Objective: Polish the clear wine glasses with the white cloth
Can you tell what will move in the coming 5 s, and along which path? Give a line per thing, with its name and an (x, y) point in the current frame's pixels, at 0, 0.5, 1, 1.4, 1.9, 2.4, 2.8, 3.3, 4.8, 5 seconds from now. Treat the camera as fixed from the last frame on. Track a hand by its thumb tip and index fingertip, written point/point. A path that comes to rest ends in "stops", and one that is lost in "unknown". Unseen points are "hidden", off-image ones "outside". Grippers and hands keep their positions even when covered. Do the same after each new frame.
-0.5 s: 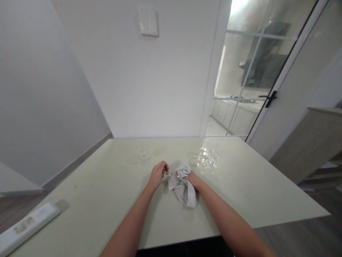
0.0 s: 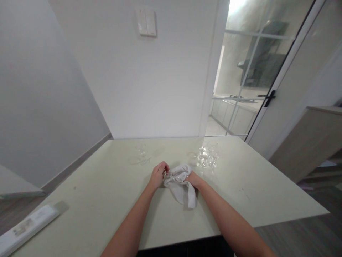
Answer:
white cloth: (182, 186) (183, 187) (182, 187) (180, 181) (183, 180) (180, 178) (180, 182) (180, 176) (177, 191) (178, 191)
clear wine glass: (177, 176) (176, 175) (177, 177) (172, 167) (173, 167) (176, 165) (175, 168) (165, 156) (175, 171) (175, 169)
left hand: (166, 163)/(168, 171) (166, 163)/(168, 170) (165, 163)/(168, 171) (158, 162)/(161, 166) (160, 162)/(162, 166) (162, 163)/(165, 167) (160, 163)/(163, 167) (159, 160)/(159, 165) (173, 170)/(175, 162) (175, 170)/(174, 161)
right hand: (176, 180)/(175, 179) (177, 175)/(176, 174) (177, 183)/(174, 179) (182, 169)/(178, 167) (182, 168)/(179, 162) (180, 166)/(178, 163) (178, 168)/(177, 170) (188, 161)/(178, 163) (170, 182)/(170, 177) (171, 179)/(170, 178)

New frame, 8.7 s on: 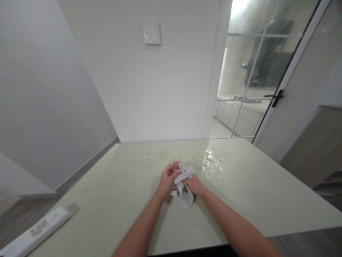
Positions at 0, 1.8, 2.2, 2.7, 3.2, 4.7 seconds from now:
white cloth: (183, 191) (179, 188) (179, 188) (179, 188) (184, 181) (187, 177)
clear wine glass: (179, 171) (221, 175) (221, 173) (221, 173) (222, 171) (222, 171)
clear wine glass: (148, 158) (148, 158) (148, 158) (148, 158) (148, 158) (180, 171)
left hand: (180, 171)/(178, 163) (226, 190)/(225, 187) (227, 190)/(226, 184) (226, 191)/(225, 185) (182, 167)/(182, 163) (177, 176)/(178, 167)

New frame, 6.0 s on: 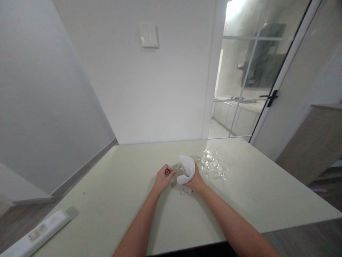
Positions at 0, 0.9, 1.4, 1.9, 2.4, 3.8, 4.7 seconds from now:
white cloth: (186, 173) (191, 185) (188, 178) (190, 181) (192, 183) (192, 184) (193, 181)
right hand: (180, 182)/(186, 162) (187, 170)/(187, 167) (184, 177)/(186, 163) unknown

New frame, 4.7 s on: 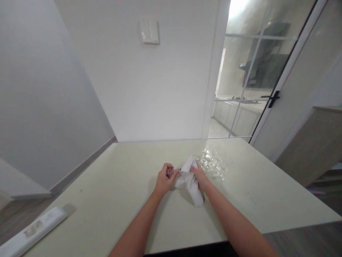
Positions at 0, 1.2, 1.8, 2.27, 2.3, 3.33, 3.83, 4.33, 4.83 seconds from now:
white cloth: (191, 181) (186, 182) (189, 175) (188, 182) (188, 183) (187, 186) (186, 188) (185, 184) (187, 183)
clear wine glass: (184, 173) (182, 175) (185, 170) (180, 173) (181, 174) (183, 183) (180, 179) (180, 168) (183, 170)
left hand: (178, 171)/(173, 170) (177, 172)/(172, 175) (183, 176)/(182, 181) (168, 170)/(169, 172) (169, 170)/(169, 173) (172, 174)/(169, 178) (168, 172)/(166, 175) (168, 166)/(169, 173) (176, 169)/(175, 168)
right hand: (188, 166)/(188, 163) (181, 181)/(181, 171) (189, 166)/(193, 158) (186, 171)/(184, 167) (185, 173)/(184, 168) unknown

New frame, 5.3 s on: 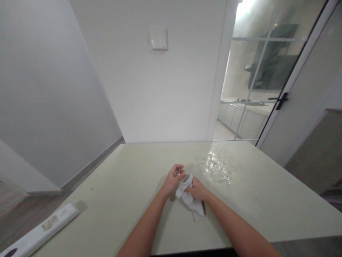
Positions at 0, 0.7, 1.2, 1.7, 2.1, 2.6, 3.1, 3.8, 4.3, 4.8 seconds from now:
white cloth: (189, 196) (190, 196) (191, 196) (186, 183) (185, 186) (184, 188) (184, 189) (186, 193) (188, 192) (186, 190)
clear wine glass: (184, 178) (184, 177) (184, 175) (179, 166) (181, 169) (179, 168) (177, 166) (172, 169) (194, 179) (180, 172)
left hand: (184, 174)/(183, 167) (178, 170)/(183, 166) (184, 173)/(184, 165) (176, 167)/(175, 158) (179, 169)/(176, 158) (179, 168)/(175, 157) (178, 167)/(173, 157) (170, 162)/(161, 154) (197, 190)/(194, 172) (184, 174)/(176, 165)
right hand: (181, 187)/(179, 183) (182, 185)/(180, 183) (182, 184)/(181, 181) (193, 167)/(186, 170) (189, 169)/(185, 171) (187, 171)/(183, 170) (186, 173)/(183, 170) (184, 178)/(182, 175) (183, 184)/(183, 179) (184, 182)/(180, 173)

